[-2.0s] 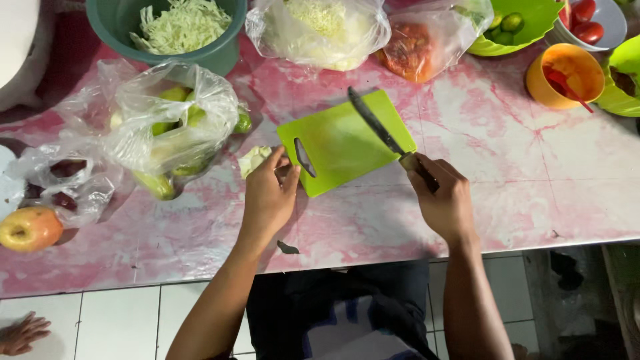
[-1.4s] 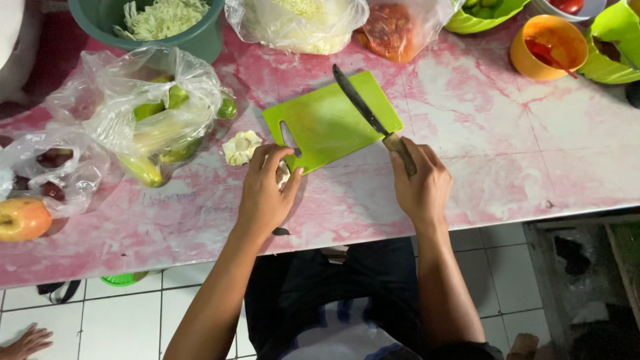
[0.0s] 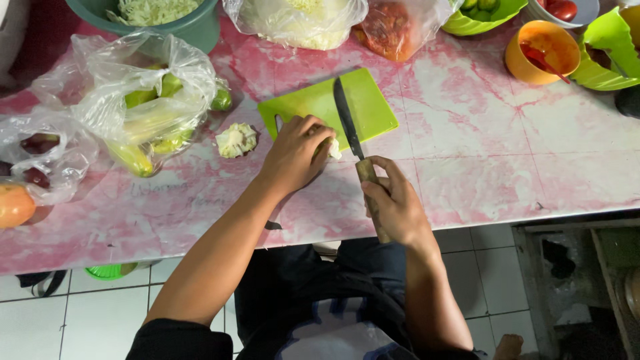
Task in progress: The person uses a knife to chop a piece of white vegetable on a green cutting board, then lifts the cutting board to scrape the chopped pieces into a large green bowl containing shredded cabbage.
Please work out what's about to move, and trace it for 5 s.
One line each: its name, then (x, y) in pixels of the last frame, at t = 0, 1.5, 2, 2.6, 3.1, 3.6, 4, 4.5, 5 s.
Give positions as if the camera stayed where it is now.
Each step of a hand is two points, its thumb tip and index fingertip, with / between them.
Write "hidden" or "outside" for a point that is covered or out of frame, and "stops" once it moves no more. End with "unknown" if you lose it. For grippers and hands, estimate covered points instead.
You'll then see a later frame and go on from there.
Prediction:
knife with wooden handle: (360, 157) (346, 163) (340, 164) (332, 151) (361, 149) (330, 155) (323, 152) (315, 146) (375, 131)
small piece of white cabbage: (333, 148) (325, 137) (323, 137) (321, 135) (316, 119) (313, 123) (310, 125) (306, 122) (311, 117)
left hand: (331, 145)/(332, 138) (320, 140)/(322, 134) (320, 139)/(322, 135) (319, 137)/(322, 133) (315, 126)/(315, 123) (310, 135)/(309, 128) (307, 132)/(308, 126) (305, 129)/(304, 122) (318, 123)/(315, 113)
right hand: (365, 184)/(366, 161) (349, 191)/(352, 154) (344, 192)/(345, 155) (335, 184)/(338, 149) (360, 175)/(365, 142) (332, 186)/(336, 149) (326, 186)/(326, 150) (320, 181)/(319, 147) (379, 154)/(383, 122)

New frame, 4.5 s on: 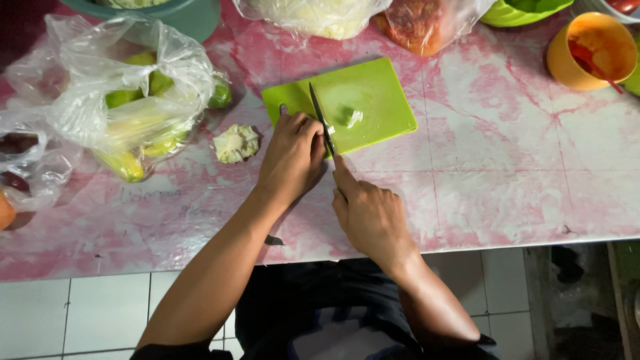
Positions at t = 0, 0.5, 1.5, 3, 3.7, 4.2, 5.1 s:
knife with wooden handle: (333, 155) (405, 146) (377, 131) (366, 137) (369, 142) (363, 139) (367, 146)
small piece of white cabbage: (326, 130) (332, 123) (343, 110) (347, 115) (347, 112) hidden hidden
left hand: (324, 136)/(323, 129) (339, 130)/(338, 120) (336, 115)/(341, 103) (336, 118)/(346, 109) (341, 118)/(345, 109) (342, 117)/(347, 108) (344, 118)/(349, 114)
right hand: (336, 196)/(338, 157) (407, 174)/(415, 136) (381, 159)/(382, 111) (368, 163)/(366, 122) (370, 162)/(367, 123) (364, 162)/(361, 120) (367, 170)/(365, 126)

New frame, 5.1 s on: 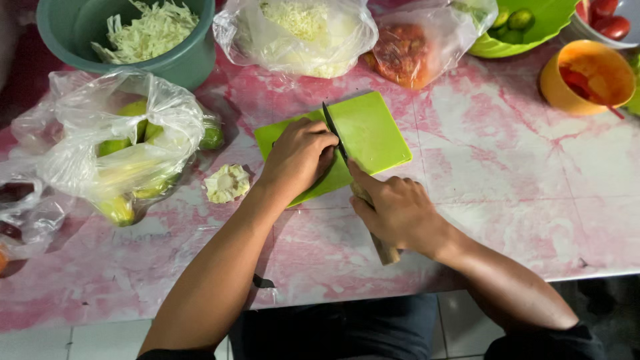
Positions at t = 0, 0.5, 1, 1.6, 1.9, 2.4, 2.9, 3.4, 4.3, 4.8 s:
left hand: (330, 152)/(335, 147) (326, 153)/(333, 144) (323, 152)/(329, 146) (322, 148)/(326, 144) (325, 153)/(326, 148) (322, 150)/(323, 143) stops
right hand: (355, 201)/(351, 158) (348, 195)/(346, 152) (353, 197)/(347, 154) (344, 200)/(341, 157) (350, 189)/(350, 147) (348, 200)/(344, 157) (345, 198)/(341, 157) (349, 198)/(343, 156) (347, 197)/(342, 156) (344, 203)/(339, 160)

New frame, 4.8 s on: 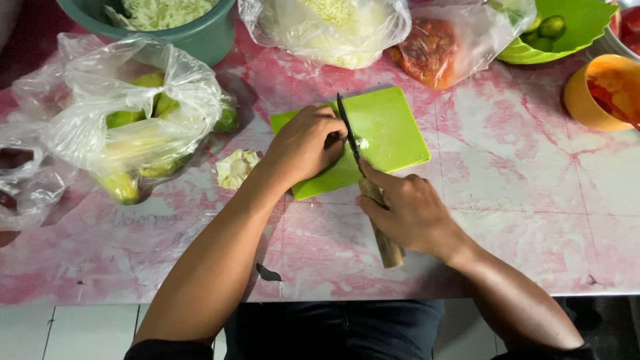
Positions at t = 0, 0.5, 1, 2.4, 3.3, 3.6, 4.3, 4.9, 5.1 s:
knife with wooden handle: (364, 178) (364, 174) (358, 176) (362, 175) (364, 178) (366, 181) (404, 155) (398, 172) (396, 165)
left hand: (340, 145)/(340, 139) (338, 143)/(336, 137) (337, 142)/(336, 136) (340, 147)/(341, 146) (336, 147)/(336, 140) (334, 143)/(331, 138) (366, 158)/(375, 133) (316, 151)/(319, 138) (322, 158)/(325, 145)
right hand: (363, 202)/(360, 157) (361, 196)/(365, 154) (356, 198)/(358, 154) (363, 197)/(363, 153) (364, 200)/(366, 158) (370, 203)/(368, 160) (400, 167)/(407, 130) (395, 191)/(400, 151) (393, 186)/(403, 147)

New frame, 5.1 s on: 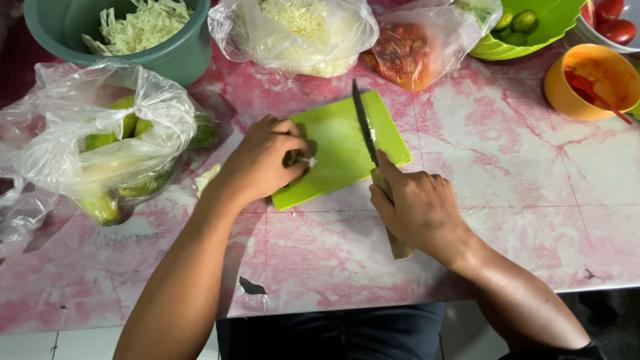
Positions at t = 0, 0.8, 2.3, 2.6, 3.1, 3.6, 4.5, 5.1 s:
knife with wooden handle: (377, 169) (359, 182) (343, 182) (345, 186) (361, 176) (347, 193) (346, 188) (340, 188)
small piece of white cabbage: (307, 161) (331, 155) (330, 154) (329, 155) (327, 155) (325, 156) stops
left hand: (304, 168)/(305, 155) (327, 162)/(326, 155) (324, 157)/(324, 155) (316, 158)/(316, 151) (334, 159)/(327, 151) (317, 164)/(319, 158) (316, 162)/(319, 154) (311, 161)/(318, 153)
right hand: (376, 191)/(382, 151) (360, 201)/(366, 178) (339, 203)/(338, 165) (344, 209)/(342, 164) (359, 198)/(360, 152) (347, 214)/(342, 173) (345, 205)/(341, 167) (339, 206)/(338, 167)

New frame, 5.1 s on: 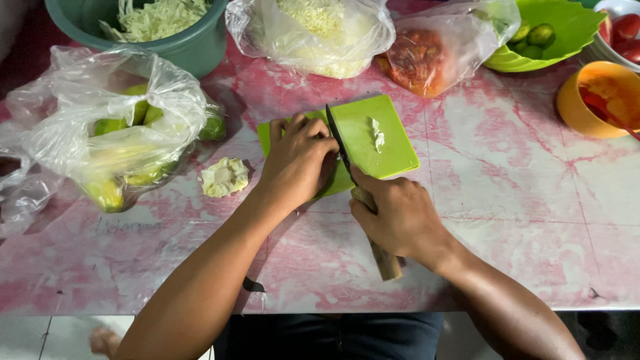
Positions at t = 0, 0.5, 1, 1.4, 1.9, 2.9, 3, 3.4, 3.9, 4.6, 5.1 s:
knife with wooden handle: (357, 188) (354, 193) (353, 192) (356, 194) (349, 200) (369, 189) (371, 188) (361, 202) (363, 202) (355, 199) (358, 199)
left hand: (329, 160)/(336, 152) (329, 159)/(334, 155) (324, 159)/(333, 152) (332, 161)/(337, 159) (320, 160)/(321, 157) (337, 164)/(333, 151) (328, 168)/(329, 156) (331, 169)/(335, 162) (338, 170)/(337, 160) (332, 168)/(334, 162) (331, 171)/(334, 163)
right hand: (355, 205)/(355, 167) (352, 214)/(351, 174) (351, 210)/(350, 167) (353, 213)/(355, 170) (347, 218)/(349, 173) (364, 209)/(368, 162) (367, 208)/(372, 161) (360, 220)/(358, 176) (359, 217)/(356, 177) stops

